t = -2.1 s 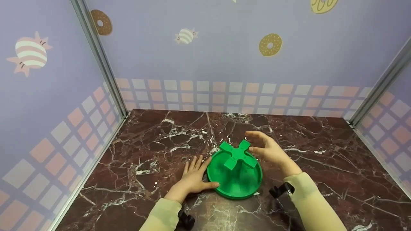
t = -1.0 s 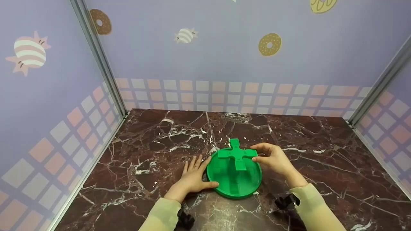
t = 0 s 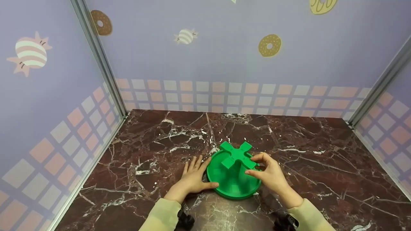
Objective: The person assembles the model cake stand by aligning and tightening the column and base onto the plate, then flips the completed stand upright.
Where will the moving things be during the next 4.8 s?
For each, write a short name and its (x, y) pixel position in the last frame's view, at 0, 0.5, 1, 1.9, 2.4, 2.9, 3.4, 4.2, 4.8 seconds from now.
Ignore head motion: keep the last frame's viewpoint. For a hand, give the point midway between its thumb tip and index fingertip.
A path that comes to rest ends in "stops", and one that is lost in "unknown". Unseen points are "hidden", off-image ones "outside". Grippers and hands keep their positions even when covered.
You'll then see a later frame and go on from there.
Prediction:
right hand: (245, 163) (243, 165) (251, 147) (247, 147) (249, 151) (250, 157) (248, 163) (252, 156) (245, 142)

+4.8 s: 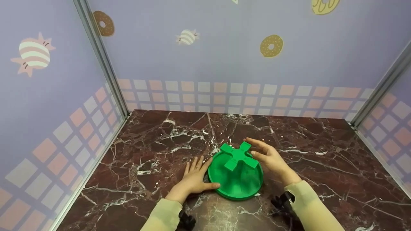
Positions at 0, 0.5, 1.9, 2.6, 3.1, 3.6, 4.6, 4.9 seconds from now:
right hand: (246, 143) (247, 145) (251, 153) (250, 159) (249, 162) stops

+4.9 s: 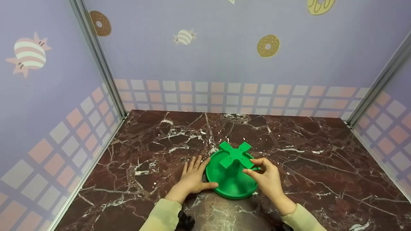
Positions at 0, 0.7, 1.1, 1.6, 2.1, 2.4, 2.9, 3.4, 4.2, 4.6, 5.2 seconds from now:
green round plate: (233, 176) (233, 176) (233, 176) (233, 176) (233, 176) (233, 176) (233, 176) (234, 175) (235, 168) (236, 162) (234, 159)
green cross-shaped base: (236, 155) (235, 154) (235, 154) (236, 154) (236, 154) (236, 154) (236, 154) (236, 154) (236, 143) (237, 132) (237, 130)
right hand: (244, 163) (244, 163) (244, 163) (249, 167) (254, 173) (253, 174) (252, 173) (252, 173) (255, 165) (256, 159) (255, 157)

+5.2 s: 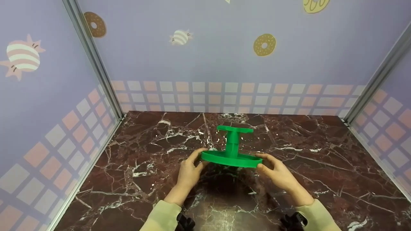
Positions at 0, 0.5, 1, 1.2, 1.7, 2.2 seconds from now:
green cross-shaped base: (234, 130) (228, 128) hidden hidden hidden (224, 183)
right hand: (253, 157) (251, 155) (258, 149) stops

